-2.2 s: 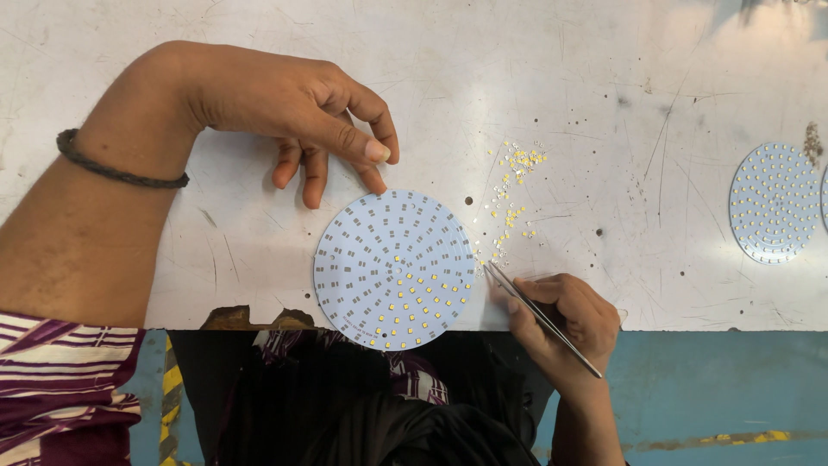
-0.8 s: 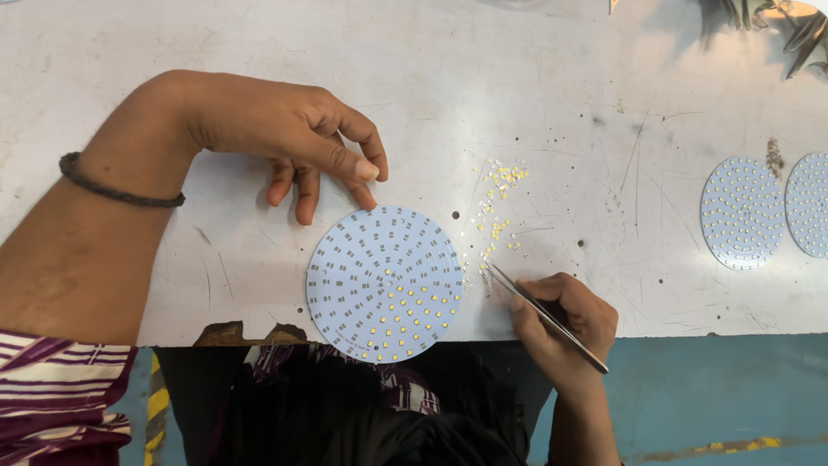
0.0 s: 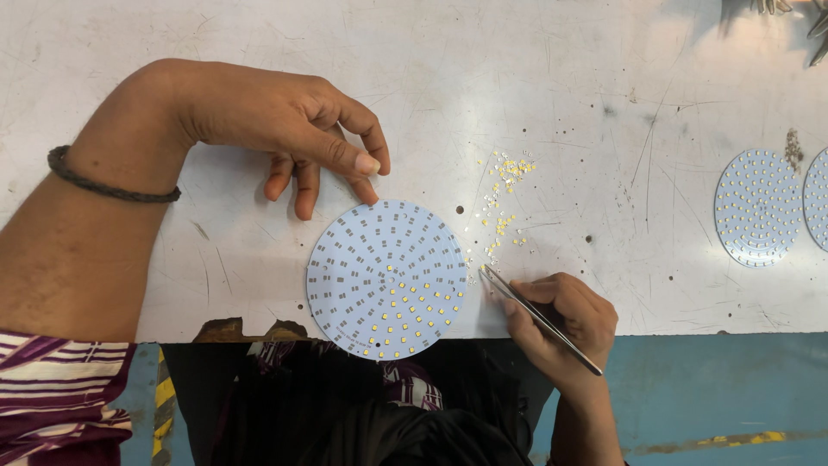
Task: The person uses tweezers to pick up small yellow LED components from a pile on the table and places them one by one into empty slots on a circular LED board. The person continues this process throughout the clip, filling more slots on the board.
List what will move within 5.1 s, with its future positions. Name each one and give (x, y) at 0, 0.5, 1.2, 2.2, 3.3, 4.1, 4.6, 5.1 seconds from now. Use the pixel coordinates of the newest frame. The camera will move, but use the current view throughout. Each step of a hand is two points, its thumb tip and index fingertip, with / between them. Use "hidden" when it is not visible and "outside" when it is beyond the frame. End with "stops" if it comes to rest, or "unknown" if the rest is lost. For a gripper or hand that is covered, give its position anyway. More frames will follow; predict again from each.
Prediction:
round pale blue LED board: (386, 280) (386, 280) (386, 280) (368, 273) (371, 267) (395, 248) stops
metal tweezers: (542, 320) (506, 385) (497, 388) (520, 315) (459, 407) (525, 394) (604, 332) (515, 280)
left hand: (369, 176)/(371, 178) (369, 172)/(368, 172) (373, 170)/(374, 173) (360, 151)/(368, 158) (364, 151)/(362, 139) (365, 142)/(369, 142) (311, 73)/(333, 79) (298, 89)/(322, 84)
right hand: (509, 299)/(523, 294) (473, 354)/(491, 352) (468, 360)/(482, 353) (493, 292)/(504, 283) (433, 369)/(446, 369) (496, 364)/(492, 360) (598, 307)/(577, 321) (505, 269)/(490, 268)

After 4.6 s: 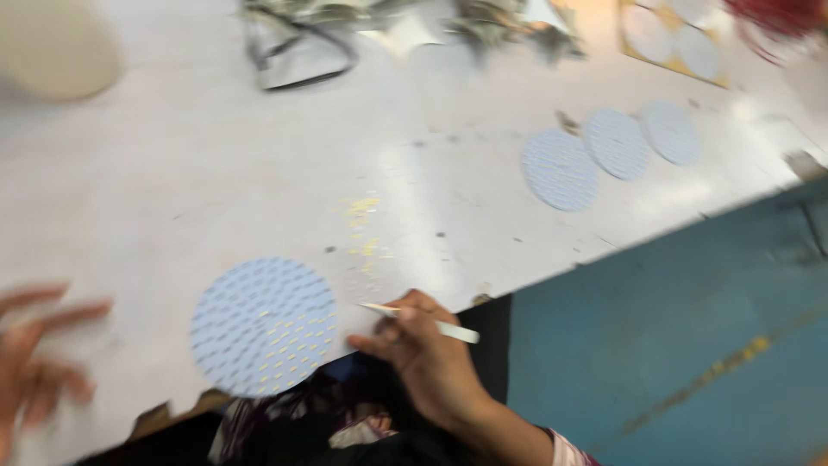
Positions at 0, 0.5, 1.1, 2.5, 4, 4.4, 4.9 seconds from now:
round pale blue LED board: (263, 326) (263, 326) (210, 333) (28, 352) (109, 333) (89, 348) (142, 346)
metal tweezers: (420, 322) (343, 322) (345, 305) (339, 409) (320, 251) (294, 284) (328, 326)
pile of small yellow LED chips: (364, 230) (364, 230) (364, 230) (364, 230) (334, 196) (317, 220) (336, 215)
left hand: (93, 255)/(129, 248) (95, 271)/(128, 256) (77, 289)/(108, 261) outside outside outside outside/(57, 310)
right hand: (403, 308)/(400, 326) (325, 318)/(318, 324) (326, 299)/(326, 304) (283, 438)/(263, 389) (297, 279)/(275, 221) (275, 302)/(252, 263) (304, 332)/(272, 310)

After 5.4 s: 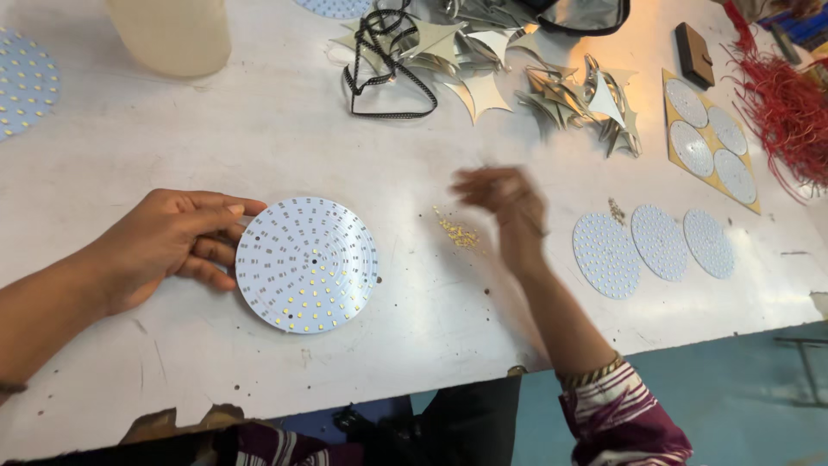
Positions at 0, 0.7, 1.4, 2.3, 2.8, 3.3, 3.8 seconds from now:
round pale blue LED board: (307, 264) (326, 255) (319, 288) (324, 285) (336, 303) stops
metal tweezers: (524, 203) (593, 190) (503, 290) (556, 198) (541, 222) (545, 226) (547, 256)
pile of small yellow LED chips: (458, 233) (458, 233) (458, 233) (458, 233) (470, 262) (468, 231) (464, 250)
left hand: (239, 206)/(262, 218) (272, 198)/(290, 200) (280, 220)/(293, 230) (279, 222)/(290, 223) (303, 179)/(321, 161) (312, 204)/(337, 168) (321, 223)/(349, 175)
right hand: (505, 177)/(479, 170) (594, 172)/(563, 173) (492, 287)/(458, 292) (559, 183)/(518, 193) (524, 205)/(513, 189) (563, 214)/(521, 218) (555, 255)/(530, 227)

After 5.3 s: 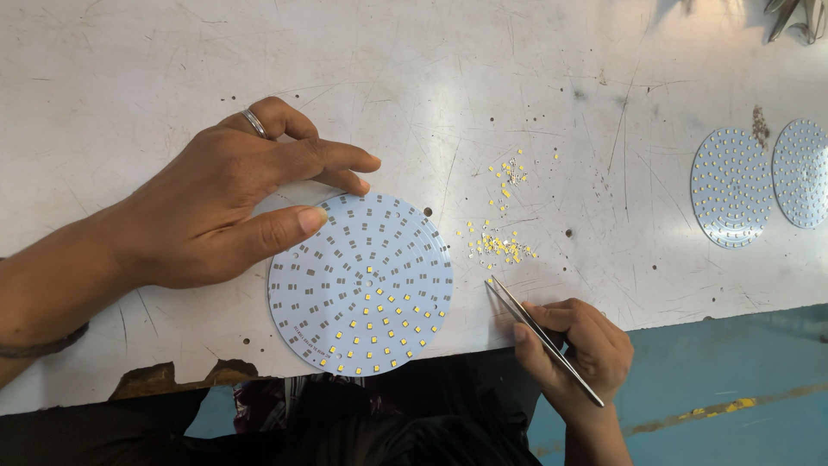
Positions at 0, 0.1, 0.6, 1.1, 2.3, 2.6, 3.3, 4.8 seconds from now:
metal tweezers: (546, 342) (550, 342) (557, 343) (505, 339) (553, 322) (550, 321) (514, 352) (543, 322)
left hand: (326, 222)/(370, 164) (325, 224)/(368, 165) (322, 230)/(372, 167) (318, 240)/(359, 151) (315, 244)/(366, 156) (317, 245)/(368, 157) (318, 247)/(366, 162) (309, 246)/(363, 162)
right hand: (517, 318)/(542, 324) (519, 316)/(544, 324) (523, 321)/(539, 318) (468, 337)/(482, 325) (519, 307)/(535, 298) (518, 308)/(532, 302) (483, 344)/(498, 333) (500, 315)/(513, 306)

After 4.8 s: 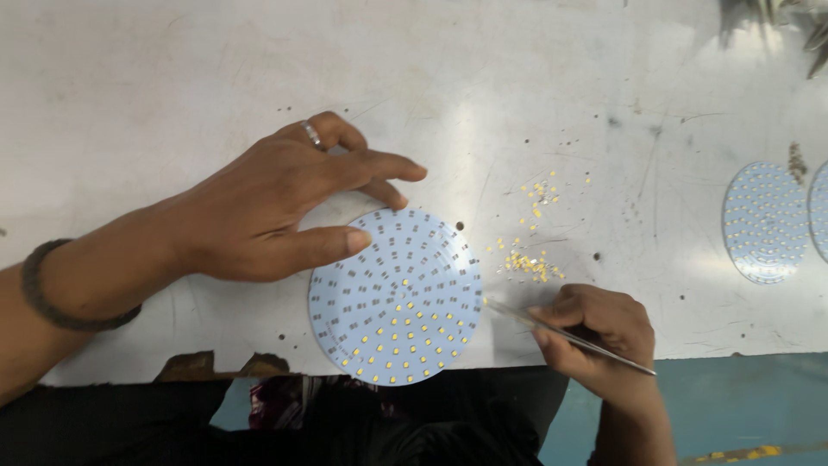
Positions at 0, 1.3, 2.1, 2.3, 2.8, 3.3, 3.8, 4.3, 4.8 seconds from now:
metal tweezers: (572, 338) (554, 307) (560, 334) (531, 350) (501, 336) (497, 338) (553, 313) (537, 310) (516, 344)
left hand: (358, 246)/(413, 171) (362, 249)/(413, 174) (355, 251)/(407, 154) (360, 256)/(411, 155) (357, 268)/(415, 165) (357, 263)/(415, 166) (343, 265)/(405, 171) stops
right hand: (528, 328)/(542, 320) (521, 294)/(536, 284) (521, 319)/(530, 309) (494, 342)/(503, 329) (468, 340)/(476, 324) (467, 340)/(472, 323) (530, 288)/(538, 282) (512, 286)/(525, 282) (482, 346)/(493, 330)

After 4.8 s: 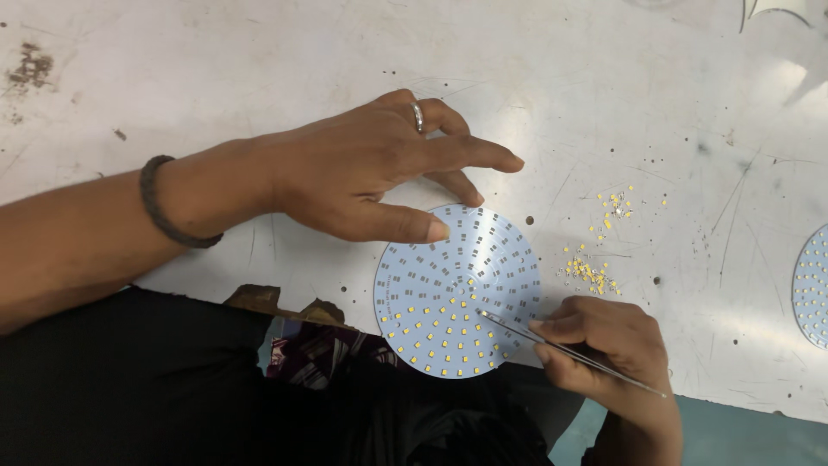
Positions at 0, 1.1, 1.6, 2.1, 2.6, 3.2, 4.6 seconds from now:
round pale blue LED board: (457, 291) (457, 291) (440, 260) (445, 253) (443, 260) stops
metal tweezers: (573, 353) (637, 421) (609, 398) (615, 353) (602, 338) (603, 339) (607, 386)
left hand: (440, 238)/(509, 157) (440, 196)/(500, 133) (458, 170)/(504, 101) (454, 157)/(510, 95) (469, 163)/(517, 96) (473, 164)/(520, 97) (438, 187)/(506, 117)
right hand: (536, 348)/(551, 334) (626, 405)/(610, 398) (608, 397)/(587, 385) (596, 319)/(605, 317) (581, 302)/(600, 302) (579, 305)/(598, 301) (568, 353)/(585, 347)

